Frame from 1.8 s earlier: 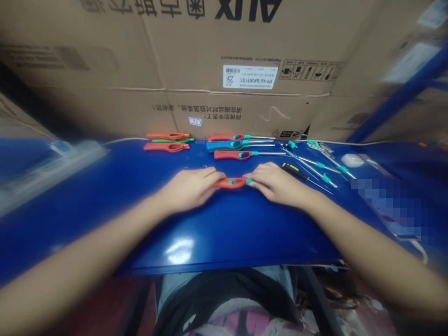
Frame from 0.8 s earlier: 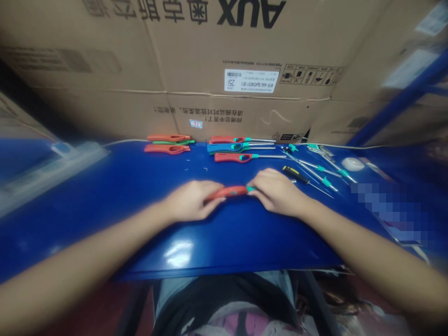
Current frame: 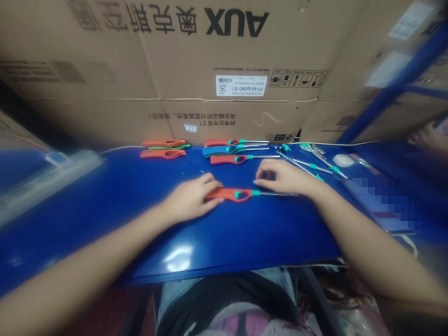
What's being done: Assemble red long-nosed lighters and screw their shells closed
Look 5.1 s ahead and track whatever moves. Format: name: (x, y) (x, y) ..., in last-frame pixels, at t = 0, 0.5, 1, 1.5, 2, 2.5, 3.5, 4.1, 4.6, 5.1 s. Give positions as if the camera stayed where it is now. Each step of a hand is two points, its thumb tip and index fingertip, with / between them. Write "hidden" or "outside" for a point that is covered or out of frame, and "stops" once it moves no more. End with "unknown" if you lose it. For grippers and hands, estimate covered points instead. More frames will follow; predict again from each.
red long-nosed lighter: (237, 195) (245, 198) (247, 200) (245, 200) (251, 200) stops
black and yellow screwdriver: (272, 175) (279, 145) (239, 163) (227, 165) (255, 154) (250, 169) (252, 173) stops
left hand: (222, 199)/(223, 189) (221, 206)/(226, 200) (227, 209)/(233, 198) (227, 211)/(234, 198) (230, 213)/(236, 198) (233, 213)/(236, 195) (231, 203)/(230, 206) (229, 205)/(230, 208) stops
right hand: (258, 182)/(260, 180) (272, 153)/(276, 147) (233, 164)/(233, 162) (224, 165)/(225, 163) (259, 143)/(258, 148) (257, 152)/(254, 159) (257, 154)/(255, 162) (258, 153)/(256, 161) (258, 152)/(255, 159) (262, 152)/(256, 158)

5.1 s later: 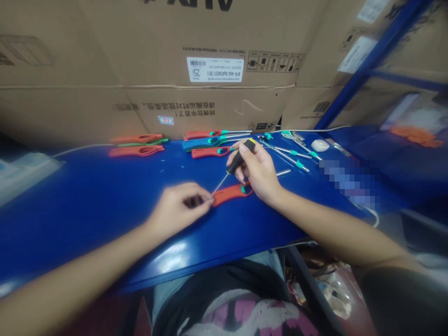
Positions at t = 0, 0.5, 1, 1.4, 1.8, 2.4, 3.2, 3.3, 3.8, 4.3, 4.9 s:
black and yellow screwdriver: (234, 163) (234, 164) (233, 166) (234, 165) (236, 164) (237, 166) (235, 166) (233, 166) (230, 169) (225, 166) (217, 167)
left hand: (212, 202)/(212, 203) (211, 201)/(211, 203) (211, 202)/(212, 204) (209, 200)/(211, 200) (208, 198)/(211, 199) (209, 200)/(212, 201) (217, 211)/(221, 190) (215, 209)/(220, 191) (215, 209)/(221, 194) (215, 209)/(222, 193) (221, 206)/(226, 195)
right hand: (240, 142)/(237, 149) (239, 144)/(238, 150) (238, 150)/(236, 151) (240, 148)/(237, 150) (244, 147)/(241, 149) (238, 160)/(245, 139) (228, 181)/(236, 144) (227, 182)/(233, 146) (224, 188)/(228, 151) (219, 183)/(214, 147) (214, 173)/(198, 153)

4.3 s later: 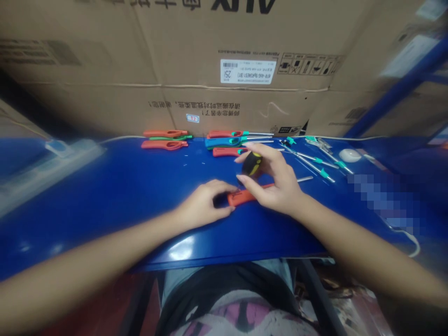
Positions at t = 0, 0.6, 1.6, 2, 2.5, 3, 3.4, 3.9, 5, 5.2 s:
black and yellow screwdriver: (250, 165) (243, 165) (247, 164) (249, 167) (251, 166) (251, 176) (252, 169) (244, 172) (245, 167) (254, 168)
left hand: (232, 207)/(239, 192) (237, 204)/(244, 194) (239, 203)/(249, 190) (241, 204)/(249, 191) (240, 204)/(247, 192) (240, 204)/(244, 197) (240, 205)/(248, 192) (240, 205)/(246, 195) (241, 205)/(247, 192) (242, 205)/(247, 191)
right hand: (241, 181)/(243, 145) (239, 171)/(226, 150) (258, 158)/(235, 145) (259, 165)/(238, 148) (244, 171)/(238, 152) (248, 178)/(235, 162) (254, 166)/(240, 149) (246, 173)/(230, 158) (246, 167)/(228, 145) (244, 170)/(234, 153)

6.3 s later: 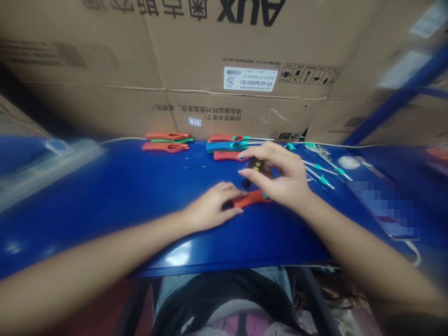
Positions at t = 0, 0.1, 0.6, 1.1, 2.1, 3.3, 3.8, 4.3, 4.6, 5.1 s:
red long-nosed lighter: (253, 197) (254, 197) (255, 197) (255, 196) (254, 197) (251, 198) (253, 197) (254, 196) (254, 197) (266, 189)
black and yellow screwdriver: (252, 172) (251, 173) (249, 171) (247, 173) (251, 170) (249, 177) (245, 177) (246, 177) (244, 175) (233, 269)
right hand: (245, 171)/(236, 157) (248, 170)/(236, 151) (255, 166)/(235, 151) (251, 166)/(234, 156) (244, 171)/(239, 159) (242, 174)/(238, 169) (246, 168)/(232, 159) (250, 173)/(228, 163) (246, 177)/(227, 166) (230, 193)/(219, 187)

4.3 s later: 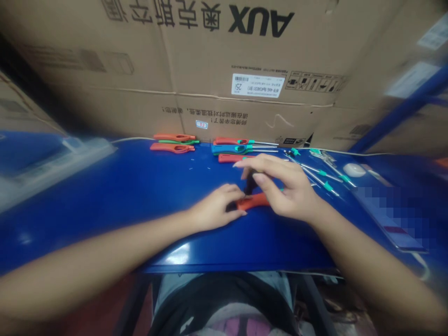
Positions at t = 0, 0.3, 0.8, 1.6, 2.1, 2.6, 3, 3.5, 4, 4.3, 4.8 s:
red long-nosed lighter: (257, 200) (257, 200) (269, 192) (263, 198) (263, 199) (264, 199) (264, 201) (263, 203) (258, 206) stops
black and yellow screwdriver: (251, 180) (248, 178) (235, 270) hidden hidden hidden (216, 299) (272, 157) (263, 177) (258, 178) (255, 185)
right hand: (255, 176)/(235, 166) (251, 180)/(233, 169) (234, 195)/(223, 189) (220, 262)/(209, 257) (198, 306)/(179, 297) unknown

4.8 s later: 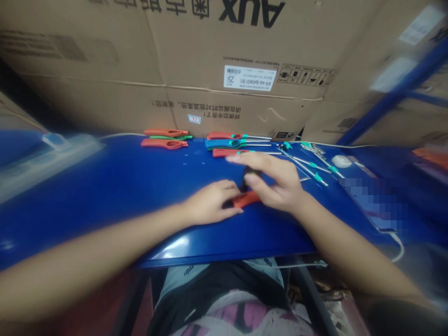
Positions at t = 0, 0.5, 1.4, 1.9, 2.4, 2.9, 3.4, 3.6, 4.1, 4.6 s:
red long-nosed lighter: (250, 198) (250, 197) (256, 195) (254, 195) (254, 195) (253, 195) (258, 193) (242, 191) (235, 167) (232, 141)
black and yellow screwdriver: (249, 176) (242, 174) (255, 172) (258, 174) (251, 173) (248, 177) (260, 164) (291, 132) (299, 143) (292, 158)
left hand: (242, 211)/(244, 200) (242, 210)/(244, 199) (244, 210)/(245, 199) (243, 210)/(245, 197) (245, 210)/(246, 197) (243, 209)/(245, 199) (237, 205)/(243, 194) (219, 197)/(227, 189) (219, 170)/(219, 168) (219, 146)/(217, 145)
right hand: (245, 179)/(230, 166) (250, 172)/(228, 160) (248, 173)/(242, 164) (249, 172)/(242, 162) (254, 169)/(240, 155) (254, 173)/(232, 166) (262, 151)/(258, 147) (288, 128)/(292, 132) (293, 143)/(293, 144) (291, 166)/(286, 161)

